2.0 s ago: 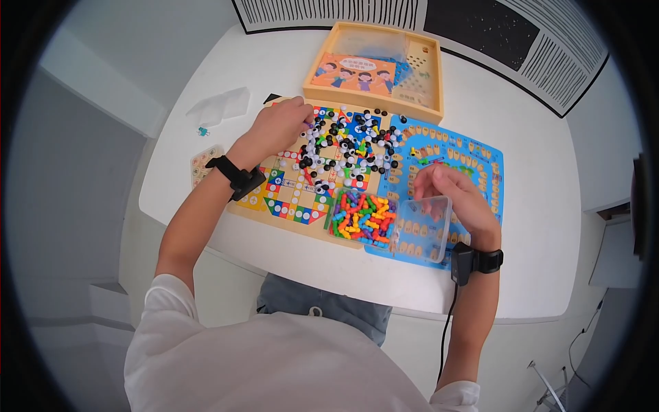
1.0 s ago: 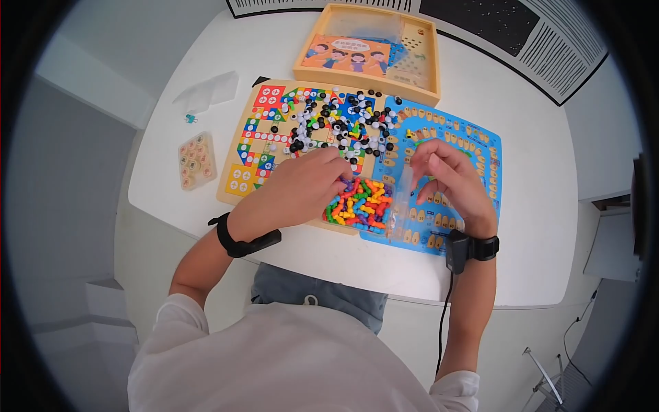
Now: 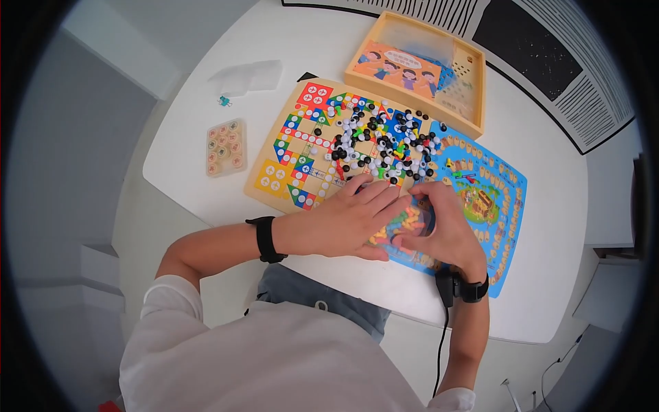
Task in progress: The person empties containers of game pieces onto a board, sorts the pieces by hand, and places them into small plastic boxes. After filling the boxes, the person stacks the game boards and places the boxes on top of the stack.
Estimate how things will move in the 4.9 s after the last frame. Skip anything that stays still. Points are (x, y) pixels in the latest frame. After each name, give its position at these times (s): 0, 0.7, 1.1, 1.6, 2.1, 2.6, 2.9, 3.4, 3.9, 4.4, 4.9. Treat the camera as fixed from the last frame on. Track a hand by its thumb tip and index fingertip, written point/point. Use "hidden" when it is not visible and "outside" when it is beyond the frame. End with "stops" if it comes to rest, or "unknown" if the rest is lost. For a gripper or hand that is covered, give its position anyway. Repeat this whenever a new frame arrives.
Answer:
clear box of colorful pegs: (399, 221) (392, 242) (415, 203) (428, 202) (289, 163) (216, 141) (223, 137) (233, 142) stops
clear hinged plastic box: (233, 79) (233, 79) (233, 79) (233, 79) (233, 79) (233, 79) (233, 79) (233, 79) (235, 78) (271, 44) (443, 192)
left hand: (386, 258)/(402, 200) (371, 267)/(400, 213) (386, 184)/(395, 182) (392, 174)/(407, 178) (266, 169)/(269, 143) (215, 153)/(194, 152) (246, 149)/(204, 120) (232, 126)/(213, 80) (225, 87)/(244, 61) (246, 40)/(256, 36) (425, 197)/(423, 175)
right hand: (399, 240)/(415, 199) (392, 246)/(400, 216) (426, 197)/(428, 176) (441, 195)/(439, 173) (435, 189)/(433, 178) (421, 202)/(421, 197) (417, 208)/(417, 199) (420, 204)/(419, 196) (421, 203)/(419, 198) (420, 203)/(421, 196) (431, 204)/(436, 188)

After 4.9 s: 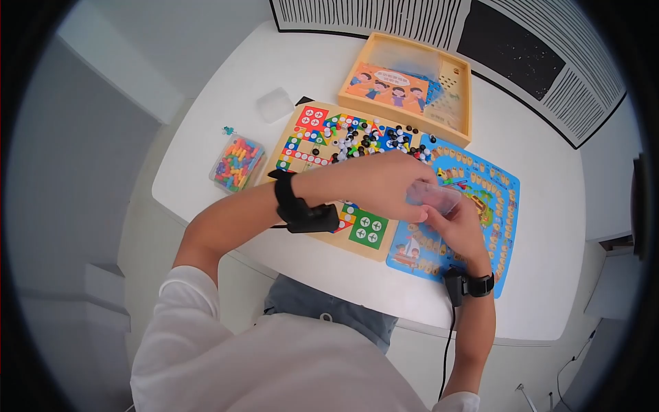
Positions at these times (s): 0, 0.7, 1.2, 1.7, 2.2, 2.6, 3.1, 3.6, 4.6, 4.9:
clear hinged plastic box: (432, 198) (453, 204) (448, 208) (436, 220) (421, 231) (419, 234) stops
clear hinged plastic box: (275, 104) (281, 99) (289, 129) (293, 176) (340, 225) stops
left hand: (414, 203)/(411, 184) (275, 106)/(279, 81) (268, 117)/(288, 83) (278, 179)/(301, 158) (336, 249)/(340, 209) (333, 251)/(333, 208) (339, 237)/(335, 199) (314, 123)/(325, 131) (319, 123)/(322, 137) (321, 126)/(321, 137)
right hand: (423, 210)/(427, 196) (445, 215)/(443, 198) (444, 223)/(434, 187) (427, 258)/(425, 195) (434, 271)/(427, 209) (438, 263)/(419, 206) (445, 249)/(424, 203) (444, 242)/(424, 200) (440, 226)/(427, 199) (437, 210)/(431, 198)

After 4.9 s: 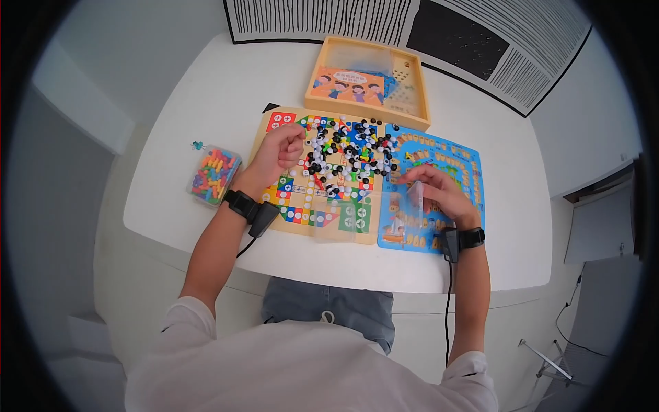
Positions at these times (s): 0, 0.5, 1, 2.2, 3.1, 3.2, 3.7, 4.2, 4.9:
clear hinged plastic box: (403, 212) (402, 213) (403, 213) (400, 213) (413, 213) (419, 210) (423, 203) (421, 208) (414, 210)
right hand: (416, 187)/(406, 178) (428, 173)/(421, 179) (427, 175)/(422, 178) (396, 152)/(398, 141) (436, 164)/(429, 192) (442, 161)/(434, 190) (451, 154)/(427, 179) (453, 155)/(437, 184) (433, 164)/(423, 185)

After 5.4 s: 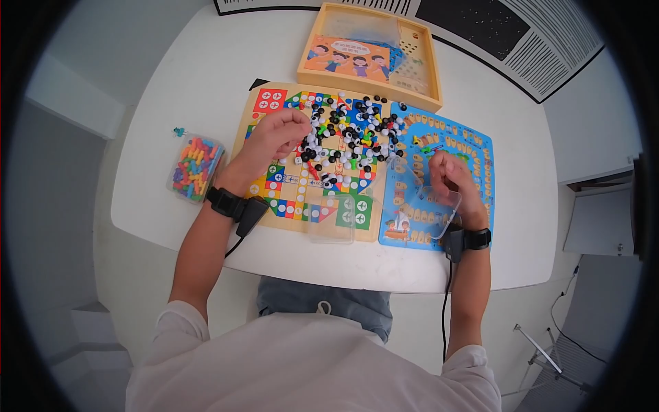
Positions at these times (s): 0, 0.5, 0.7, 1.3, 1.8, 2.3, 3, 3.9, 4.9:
clear hinged plastic box: (420, 214) (428, 214) (422, 216) (408, 213) (395, 207) (413, 210) (422, 211) (405, 212) (394, 202)
clear hinged plastic box: (332, 218) (332, 218) (332, 218) (287, 194) (280, 201) stops
left hand: (304, 125)/(303, 129) (344, 177)/(341, 148) (354, 275)/(386, 210) (283, 225)/(314, 184) (315, 214)/(333, 169) (353, 169)/(348, 153) (395, 240)/(402, 206) (382, 239)/(393, 199) (357, 192)/(355, 171)
right hand: (447, 158)/(433, 173) (462, 142)/(439, 174) (449, 147)/(427, 180) (428, 159)/(415, 173) (421, 158)/(407, 180) (450, 141)/(424, 171) (465, 151)/(437, 173) (429, 201)/(427, 184) (400, 164)/(400, 148)

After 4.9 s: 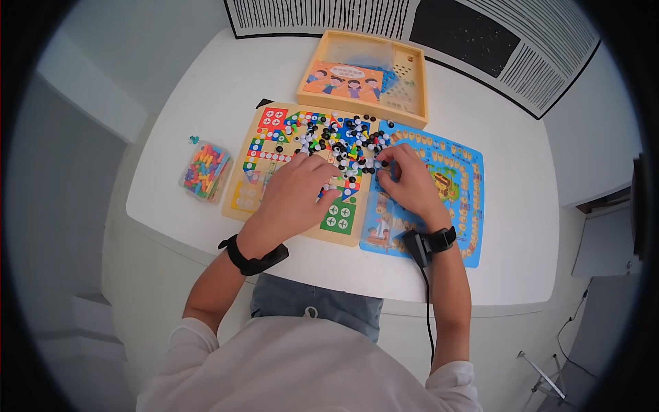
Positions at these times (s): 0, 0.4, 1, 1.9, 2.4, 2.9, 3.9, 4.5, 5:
clear hinged plastic box: (377, 211) (374, 208) (358, 218) (356, 217) (363, 222) hidden hidden (356, 217) (356, 216)
handful of white game stones: hidden hidden hidden hidden hidden hidden (346, 189) (345, 224) (345, 224)
left hand: (335, 196)/(334, 178) (315, 191)/(316, 172) (305, 183)/(312, 171) (313, 189)/(327, 180) (348, 211)/(358, 203) (307, 165)/(311, 147) (344, 189)/(347, 176) (345, 185)/(349, 173) (341, 169)/(344, 161)
right hand: (381, 175)/(382, 160) (390, 177)/(384, 165) (371, 207)/(378, 198) (362, 200)/(378, 194) (366, 199)/(376, 192) unknown

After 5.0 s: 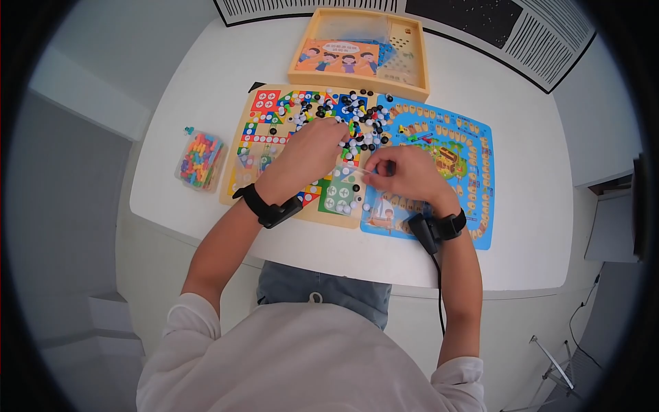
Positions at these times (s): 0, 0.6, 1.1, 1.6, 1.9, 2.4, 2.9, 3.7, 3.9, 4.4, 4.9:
left hand: (337, 147)/(340, 139) (338, 149)/(338, 144) (349, 178)/(350, 174) (356, 154)/(359, 141) (354, 152)/(357, 142) (354, 144)/(357, 143) (352, 185)/(356, 183) (365, 135)/(369, 125) (366, 141)/(375, 127) (362, 140)/(371, 135) (365, 146)/(370, 140)
right hand: (367, 181)/(373, 173) (367, 180)/(373, 172) (367, 179)/(372, 172) (366, 179)/(373, 173) (368, 179)/(373, 173) (368, 178)/(373, 173) (368, 179)/(373, 172) (372, 179)/(380, 176) (373, 179)/(381, 176) (373, 178)/(381, 177) (379, 152)/(387, 145)

